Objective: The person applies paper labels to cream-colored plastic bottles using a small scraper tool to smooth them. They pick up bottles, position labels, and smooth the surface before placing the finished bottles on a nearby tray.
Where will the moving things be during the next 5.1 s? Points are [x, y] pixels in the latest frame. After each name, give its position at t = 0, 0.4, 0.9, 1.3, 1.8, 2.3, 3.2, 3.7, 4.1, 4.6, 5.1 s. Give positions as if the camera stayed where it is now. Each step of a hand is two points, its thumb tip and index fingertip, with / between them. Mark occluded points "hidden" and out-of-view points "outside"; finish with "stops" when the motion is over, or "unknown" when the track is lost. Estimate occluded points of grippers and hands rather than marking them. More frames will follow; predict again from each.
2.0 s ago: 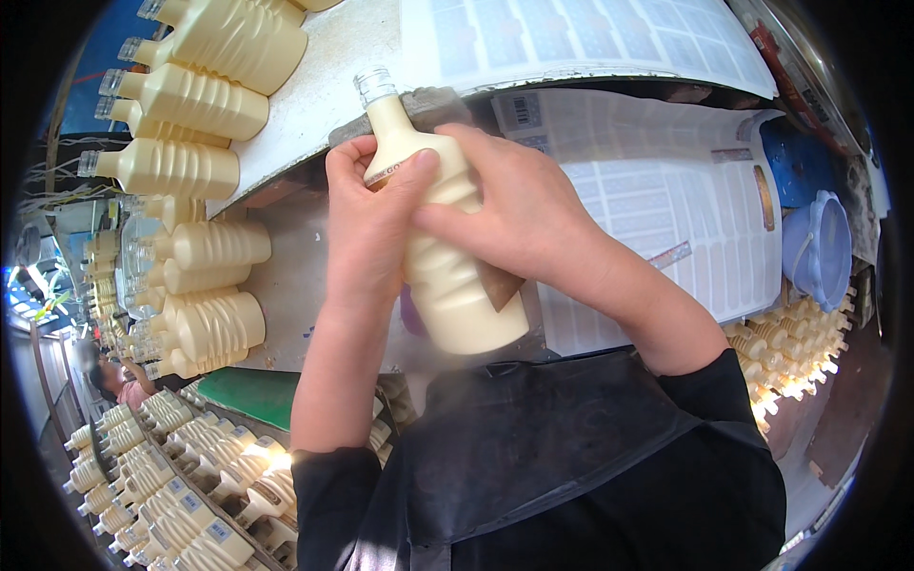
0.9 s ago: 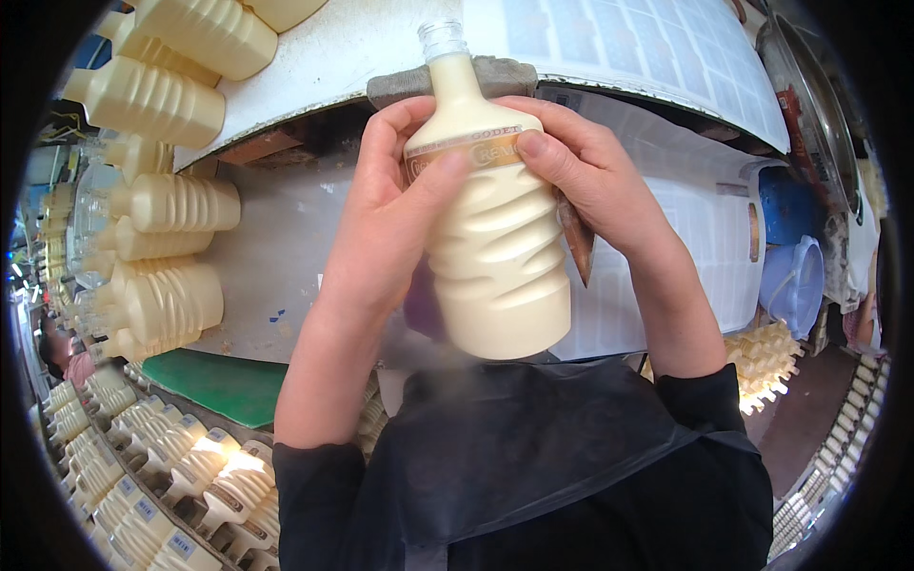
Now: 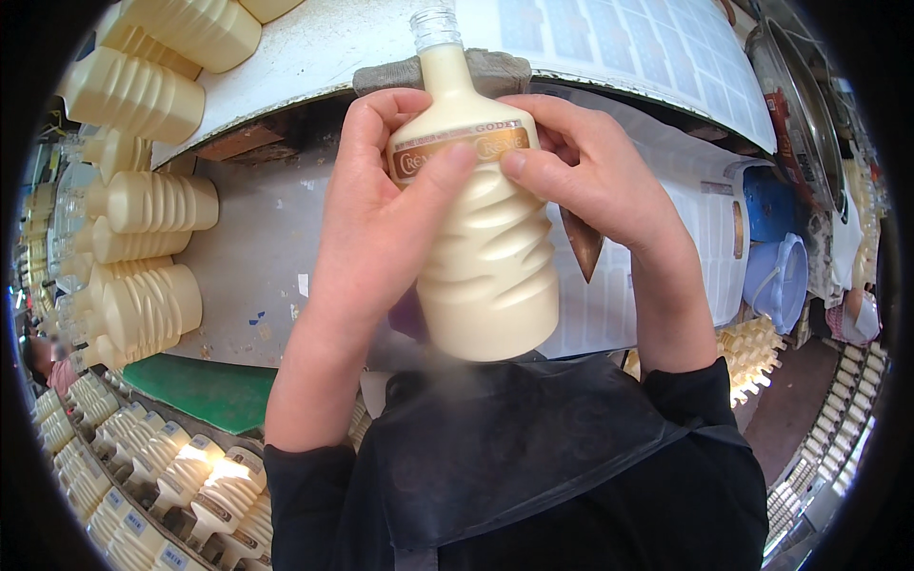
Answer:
cream ribbed bottle: [476, 217] [476, 218] [474, 218] [474, 221] [474, 221] [475, 224] [473, 219] [464, 202] [467, 208] stops
brown flat scraper: [581, 237] [578, 236] [564, 236] [559, 235] [554, 235] [544, 249] [545, 237] [693, 187] [789, 171] [833, 166] [541, 240]
gold strip label: [461, 150] [459, 149] [456, 149] [454, 149] [455, 146] [468, 142] [477, 135] [593, 58] [746, 76] [807, 100] [462, 141]
left hand: [472, 145]/[432, 104] [468, 145]/[425, 102] [446, 164]/[417, 100] [476, 188]/[425, 100] [476, 188]/[426, 103] [462, 144]/[469, 105] [462, 135]/[460, 116] [404, 143]/[380, 102] [447, 191]/[391, 122] [454, 187]/[394, 118] [408, 127]/[403, 111]
right hand: [503, 159]/[495, 117] [502, 162]/[492, 116] [527, 142]/[521, 125] [530, 141]/[521, 128] [532, 137]/[523, 127] [526, 154]/[516, 122] [509, 135]/[514, 121] [676, 35]/[661, 16] [801, 130]/[806, 140] [814, 81]/[810, 77] [501, 115]/[501, 113]

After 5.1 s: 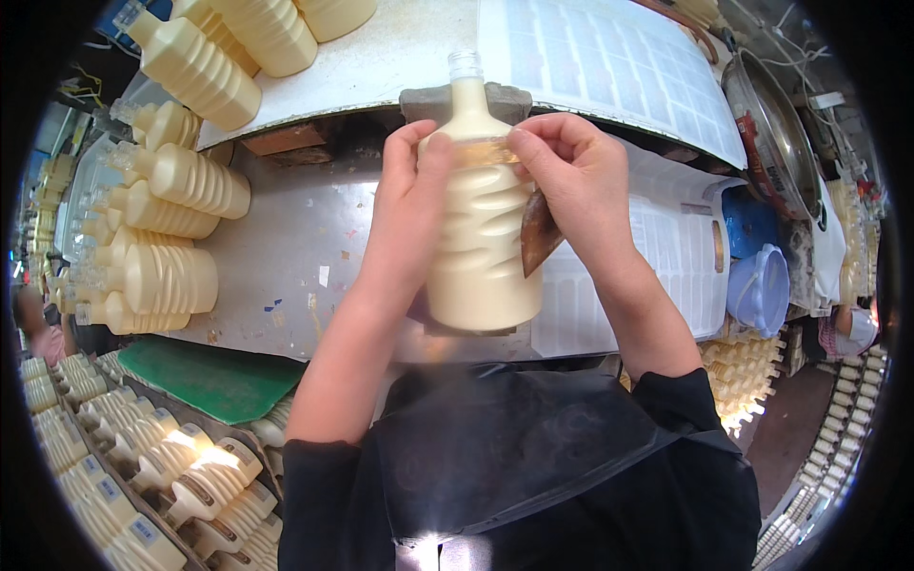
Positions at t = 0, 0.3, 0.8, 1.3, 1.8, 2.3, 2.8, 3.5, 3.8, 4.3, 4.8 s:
brown flat scraper: [538, 231] [551, 220] [544, 241] [541, 240] [542, 240] [550, 242] [557, 236] [560, 169] [551, 160] [543, 218] [548, 223]
left hand: [440, 136]/[432, 129] [442, 135]/[439, 135] [461, 141]/[447, 124] [456, 140]/[446, 126] [457, 138]/[444, 124] [471, 139]/[444, 123] [468, 140]/[442, 125] [462, 142]/[439, 126] [446, 138]/[438, 127] [431, 137]/[445, 130] [432, 137]/[452, 133]
right hand: [510, 132]/[509, 133] [527, 131]/[520, 131] [501, 146]/[509, 137] [493, 148]/[511, 140] [497, 144]/[508, 135] [509, 141]/[507, 135] [526, 130]/[509, 135] [566, 138]/[548, 121] [558, 147]/[558, 115] [509, 138]/[498, 138] [517, 141]/[506, 141]

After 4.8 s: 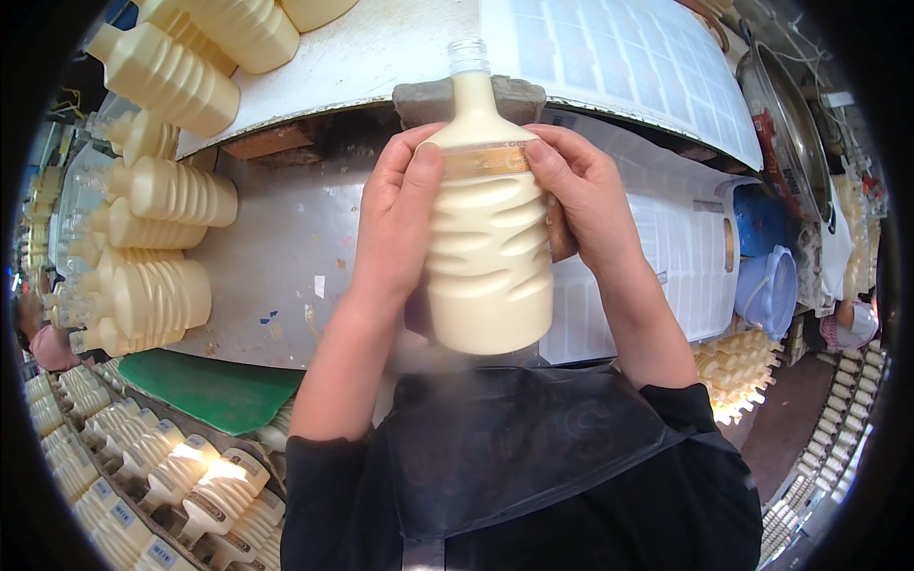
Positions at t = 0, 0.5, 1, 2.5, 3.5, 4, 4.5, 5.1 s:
brown flat scraper: [560, 231] [564, 228] [580, 237] [563, 226] [578, 223] [556, 228] [557, 231] [570, 157]
gold strip label: [481, 160] [488, 161] [513, 155] [490, 159] [487, 159] [478, 160] stops
left hand: [431, 139]/[453, 131] [416, 147]/[447, 128] [512, 212]/[466, 155] [442, 146]/[470, 149] [482, 201]/[430, 137] [413, 145]/[445, 131] stops
right hand: [527, 141]/[513, 138] [532, 139]/[520, 137] [547, 166]/[530, 155] [518, 147]/[512, 132] [548, 133]/[520, 128] [523, 130]/[497, 124] [522, 144]/[497, 135] [581, 110]/[551, 104]

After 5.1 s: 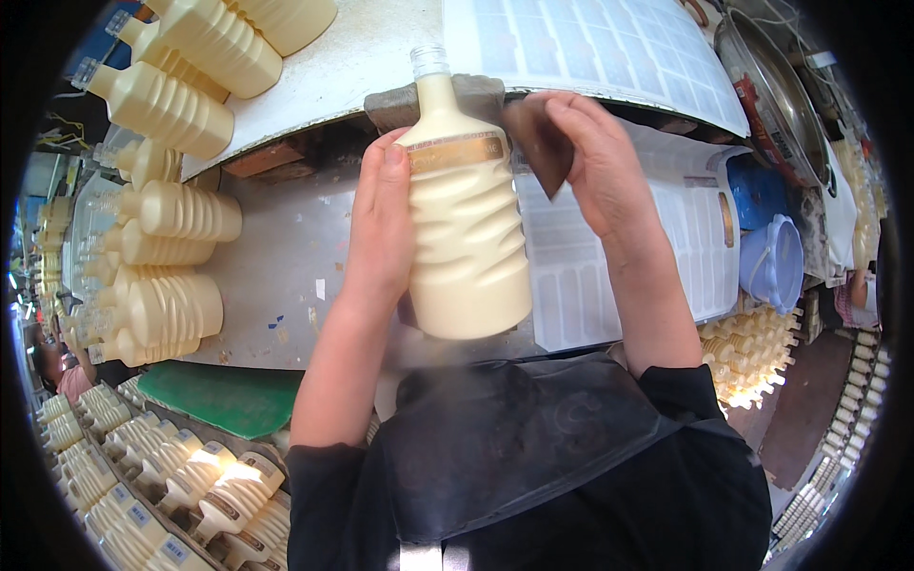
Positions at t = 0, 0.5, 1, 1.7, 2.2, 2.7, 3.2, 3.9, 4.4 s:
brown flat scraper: [540, 143] [530, 152] [439, 164] [431, 203] [414, 184] [467, 104] [475, 101] [445, 104] [504, 100]
gold strip label: [451, 151] [453, 151] [468, 143] [467, 147] [461, 146] [453, 154] [457, 155] [436, 160] [444, 159]
left hand: [390, 145]/[421, 132] [394, 143]/[420, 132] [345, 144]/[428, 122] [346, 146]/[433, 120] [345, 147]/[433, 121] [363, 138]/[430, 120] [430, 143]/[432, 136] [481, 227]/[414, 141] [483, 240]/[380, 156]
right hand: [543, 96]/[516, 95] [528, 135]/[535, 107] [470, 208]/[446, 194] [462, 219]/[437, 204] [442, 208]/[416, 197] [473, 87]/[472, 45] [483, 88]/[486, 46] [467, 99]/[467, 50] [507, 95]/[514, 51]

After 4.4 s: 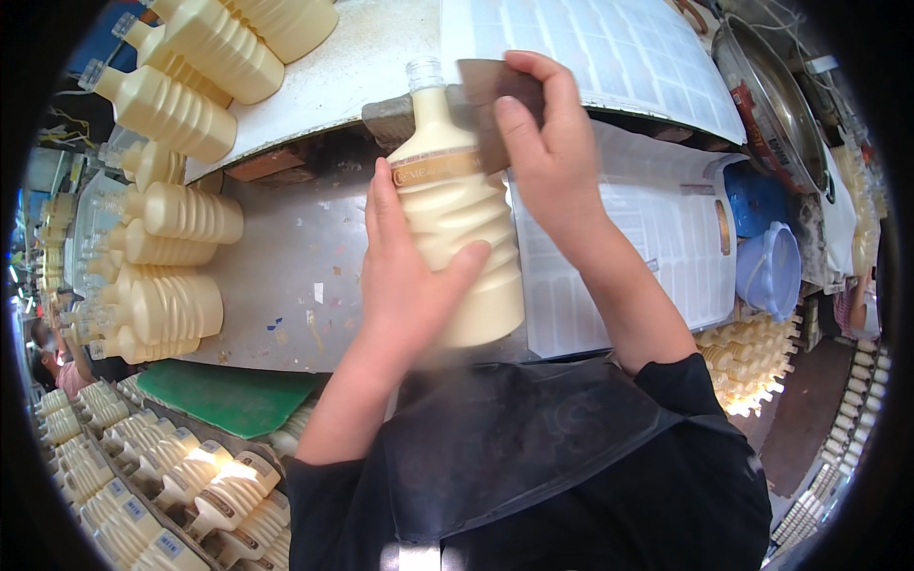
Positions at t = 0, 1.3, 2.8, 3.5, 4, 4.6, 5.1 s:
cream ribbed bottle: [456, 223] [453, 221] [438, 225] [442, 221] [448, 218] [436, 219] [437, 222]
brown flat scraper: [497, 110] [479, 113] [710, 199] [721, 218] [723, 221] [818, 163] [794, 196]
gold strip label: [438, 167] [429, 162] [414, 160] [425, 157] [433, 157] [417, 157] [415, 164]
left hand: [476, 247]/[377, 164] [475, 235]/[374, 164] [433, 269]/[365, 203] [446, 269]/[376, 205] [453, 269]/[381, 202] [432, 278]/[368, 202] [436, 295]/[365, 222]
right hand: [500, 105]/[508, 61] [498, 101]/[501, 65] [722, 165]/[730, 148] [732, 165]/[731, 157] [728, 163]/[732, 164] [817, 104]/[810, 107] [786, 123]/[793, 133]

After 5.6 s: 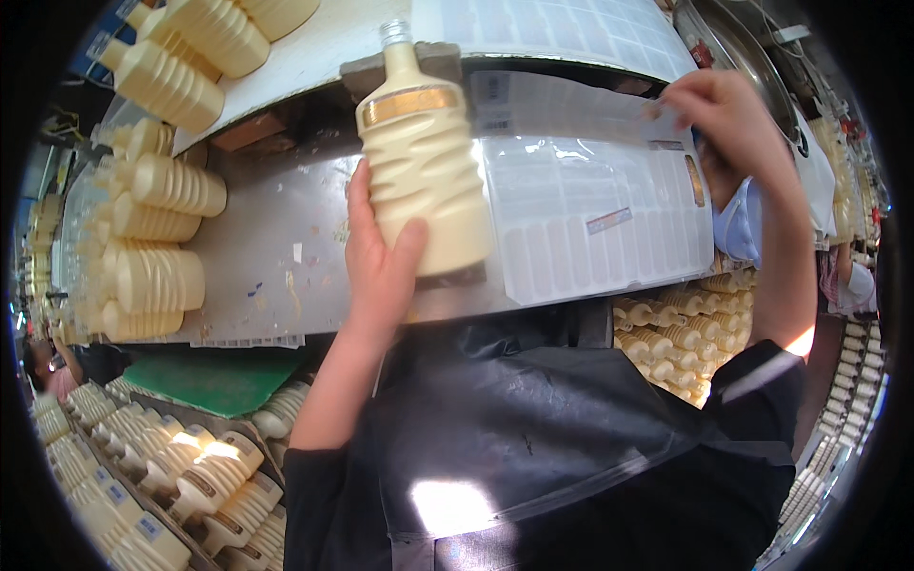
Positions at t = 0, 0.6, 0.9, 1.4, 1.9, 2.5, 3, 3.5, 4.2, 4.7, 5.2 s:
brown flat scraper: [718, 174] [520, 303] [530, 275] [518, 287] [516, 290] [519, 292] [518, 291] [517, 292] [518, 289] [518, 290] [521, 226]
clear label with brown square emblem: [656, 110] [446, 234] [445, 233] [442, 232] stops
left hand: [413, 219]/[364, 164] [411, 224]/[380, 187] [409, 225]/[378, 187] stops
right hand: [672, 94]/[667, 100] [481, 219]/[474, 224] [493, 202]/[491, 204] [468, 219]/[472, 199] [470, 224]/[474, 198] [472, 222]/[470, 196] [470, 225]/[471, 198] [470, 225]/[472, 199] [475, 219]/[472, 195] [475, 221]/[471, 196] [527, 205]/[514, 184]

